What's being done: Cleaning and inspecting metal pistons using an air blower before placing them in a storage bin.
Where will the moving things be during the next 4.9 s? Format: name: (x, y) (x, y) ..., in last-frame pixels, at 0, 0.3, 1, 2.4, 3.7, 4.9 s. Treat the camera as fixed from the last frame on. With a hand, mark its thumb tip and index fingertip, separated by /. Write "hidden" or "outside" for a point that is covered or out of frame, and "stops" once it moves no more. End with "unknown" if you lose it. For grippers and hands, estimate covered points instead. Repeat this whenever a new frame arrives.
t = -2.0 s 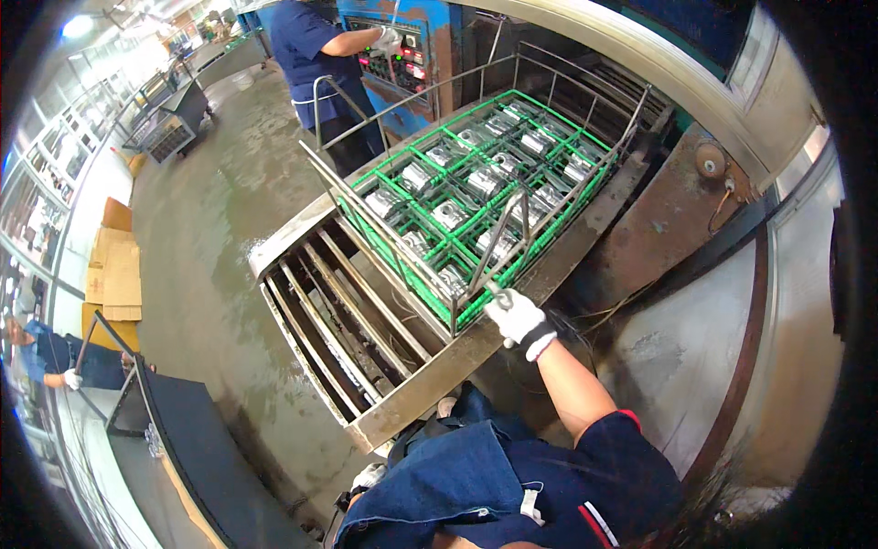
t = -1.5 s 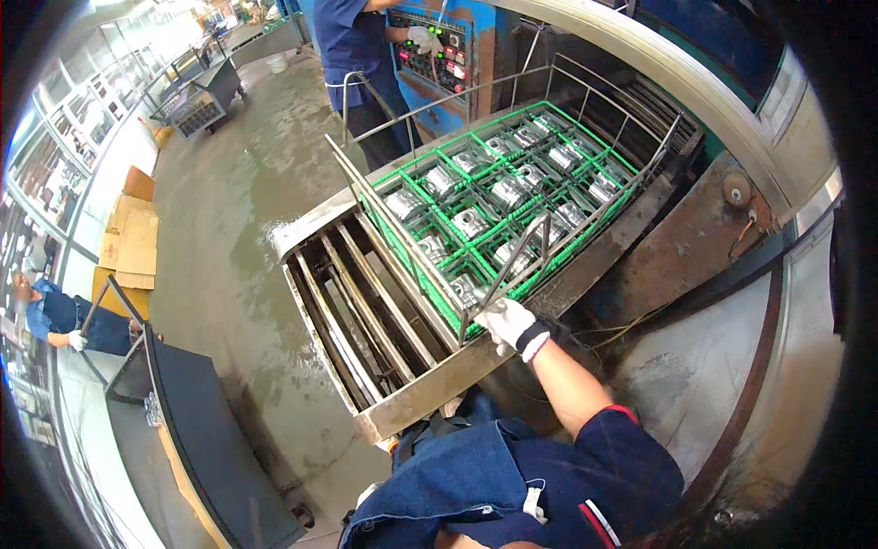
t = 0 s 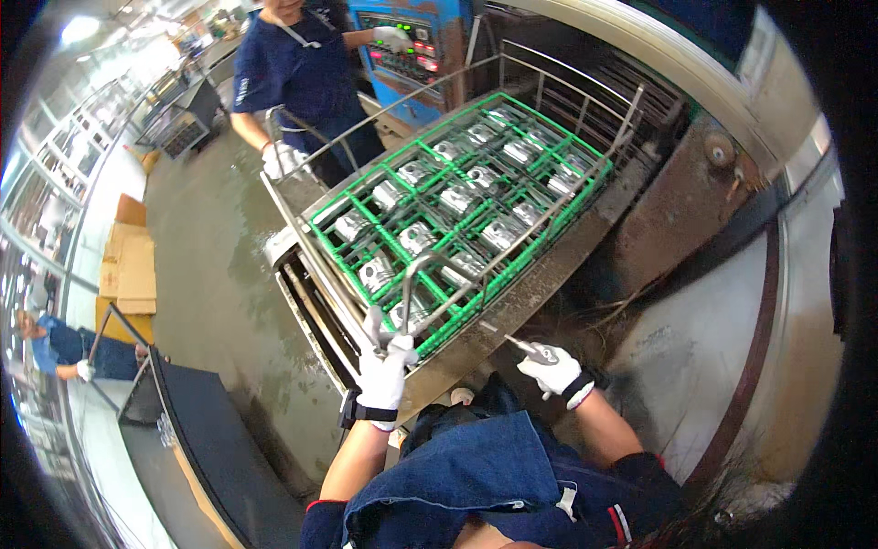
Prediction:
metal air blow gun: (536, 351) (562, 302) (619, 230) (535, 213) (418, 223) (581, 177)
left hand: (405, 341)/(371, 311) (391, 335)/(369, 311) (373, 346)/(355, 326) (379, 353)/(343, 332) (405, 347)/(363, 329) (422, 349)/(403, 345)
right hand: (525, 358)/(527, 355) (559, 324)/(555, 295) (598, 230)/(607, 221) (548, 245)/(543, 227) (430, 221)/(433, 215) (589, 188)/(595, 184)

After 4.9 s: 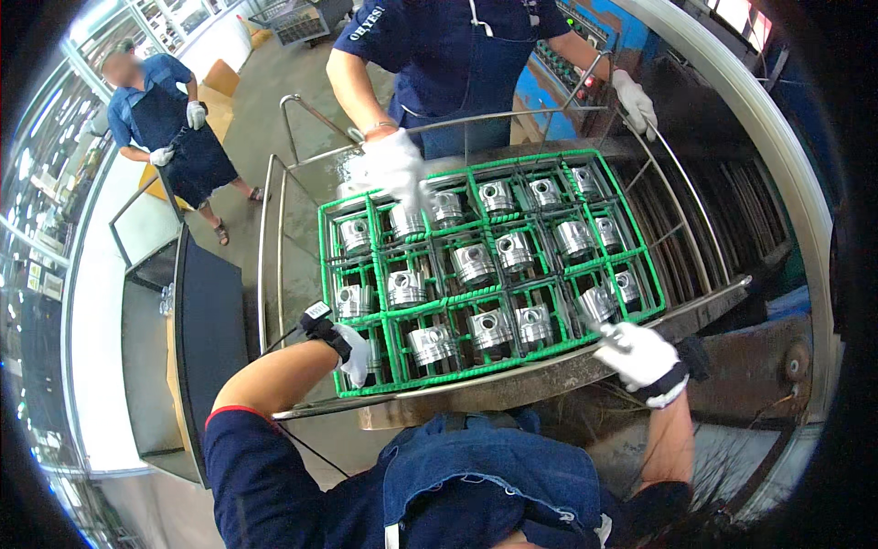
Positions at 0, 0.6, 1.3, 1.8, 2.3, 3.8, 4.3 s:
metal air blow gun: (608, 332) (653, 337) (658, 334) (658, 334) (658, 334) hidden hidden
silver metal piston: (354, 301) (354, 301) (365, 296) (361, 296) (365, 297) hidden (365, 275)
silver metal piston: (490, 328) (490, 328) (491, 330) (487, 327) (480, 345) stops
left hand: (358, 382)/(350, 365) (369, 366)/(372, 328) (381, 313)/(376, 307) (364, 308)/(367, 290) (366, 293)/(370, 276) (415, 283)/(406, 276) (375, 317)/(371, 296)
right hand: (604, 353)/(618, 348) (636, 346)/(673, 323) (514, 354)/(496, 326) (501, 340)/(481, 318) (459, 342)/(453, 331) (429, 276)/(431, 267) (480, 265)/(479, 253)

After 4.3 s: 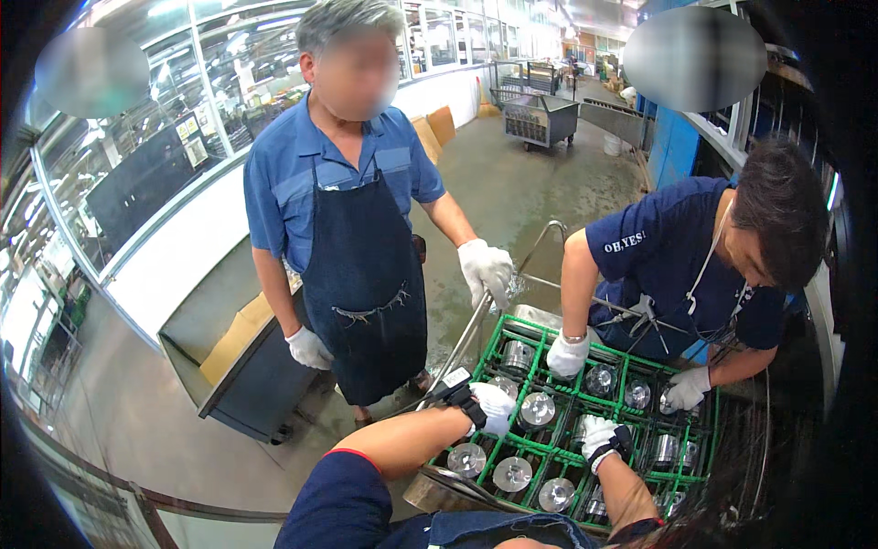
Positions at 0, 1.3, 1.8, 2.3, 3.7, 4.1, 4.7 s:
left hand: (500, 429)/(505, 411) (498, 416)/(495, 406) (504, 417)/(503, 404) (502, 418)/(503, 395) (501, 414)/(497, 393) (498, 414)/(490, 392) (493, 410)/(484, 389)
right hand: (585, 433)/(590, 424) (517, 354)/(517, 342) (517, 364)/(523, 347) (606, 527)/(611, 515) (637, 517)/(645, 514) (639, 488)/(640, 482) (661, 499)/(663, 497)

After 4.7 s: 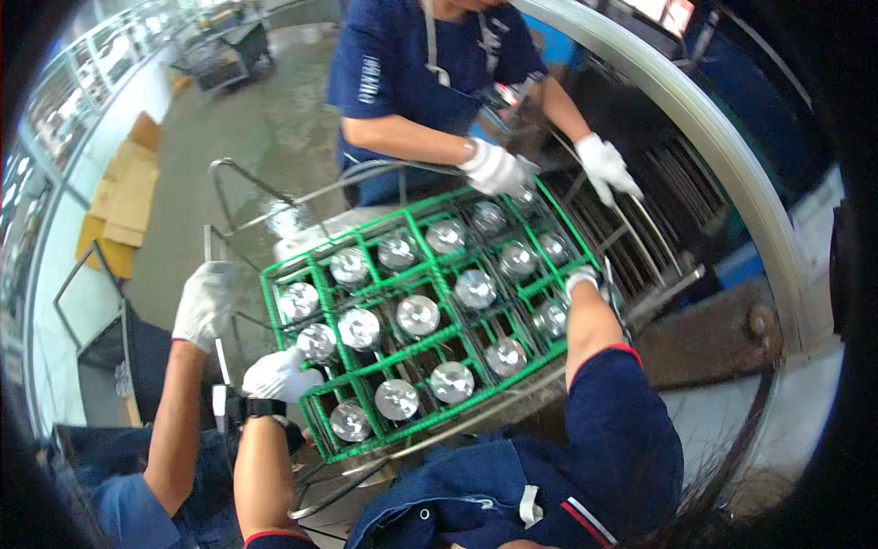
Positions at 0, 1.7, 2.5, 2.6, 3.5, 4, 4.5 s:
metal air blow gun: hidden (621, 325) (545, 459) (577, 413) (539, 425) (450, 438) (454, 408)
left hand: (318, 378)/(297, 363) (348, 384)/(333, 357) (267, 438)/(254, 420) (271, 439)/(247, 419) (278, 447)/(266, 426) (291, 454)/(275, 434) (286, 452)/(271, 432)
right hand: (567, 293)/(568, 289) (595, 344)/(598, 346) (543, 477)/(536, 468) (579, 434)/(572, 419) (533, 448)/(529, 431) (453, 457)/(448, 445) (445, 426)/(440, 410)

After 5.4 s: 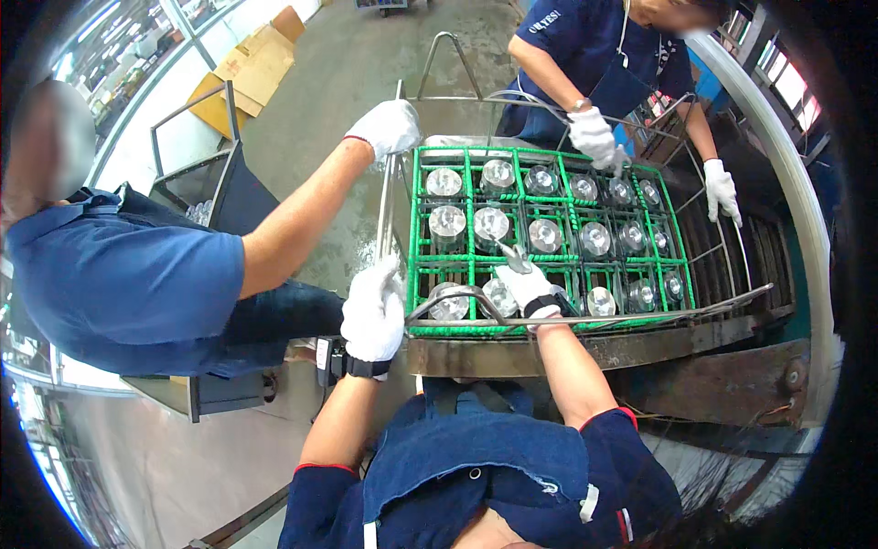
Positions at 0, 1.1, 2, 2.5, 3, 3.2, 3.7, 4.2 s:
metal air blow gun: (513, 258) (477, 227) (560, 277) (555, 344) (528, 342) (572, 352) (591, 379) (569, 363)
left hand: (388, 295)/(391, 264) (379, 298)/(386, 270) (371, 299)/(376, 273) (373, 292)/(378, 264) (370, 287)/(373, 263) (371, 283)/(372, 262) (364, 283)/(366, 259) (365, 286)/(365, 258)
right hand: (495, 274)/(498, 267) (464, 240)/(475, 231) (538, 278)/(541, 284) (537, 350)/(540, 340) (518, 351)/(522, 345) (557, 361)/(565, 365) (573, 387)/(580, 375) (557, 371)/(560, 375)

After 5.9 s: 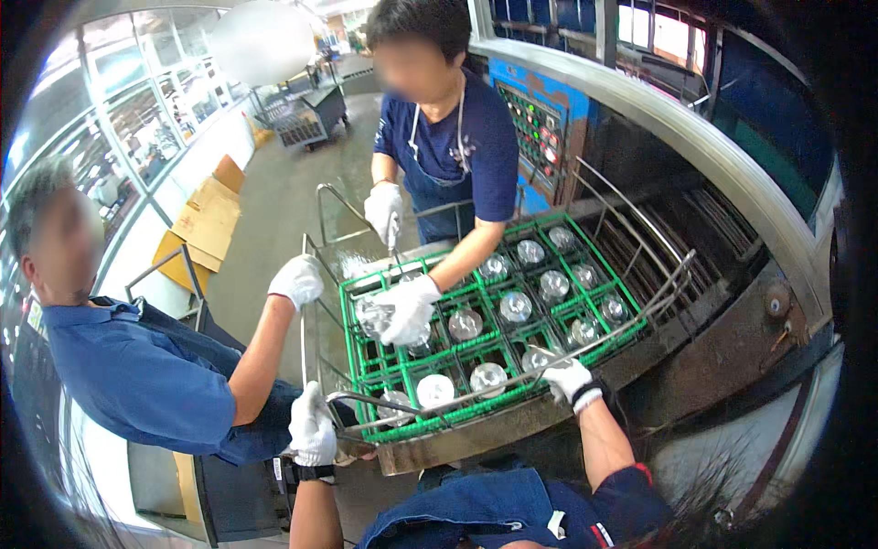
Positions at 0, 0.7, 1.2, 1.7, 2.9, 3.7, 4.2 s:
metal air blow gun: (557, 361) (520, 446) (526, 445) (515, 458) (545, 440) (521, 425) (523, 416)
silver metal piston: (394, 408) (394, 408) (392, 408) (400, 412) (447, 326) (468, 361) (465, 352)
left hand: (317, 400)/(314, 384) (375, 367)/(366, 344) (322, 285)/(323, 287) (386, 378)/(381, 377) (420, 314)/(442, 308) (466, 329)/(489, 340) (459, 324)/(482, 338)
right hand: (546, 371)/(542, 366) (514, 459)/(517, 456) (523, 438)/(534, 452) (511, 458)/(515, 465) (510, 455)/(514, 453) (491, 432)/(495, 420) (495, 428)/(498, 424)

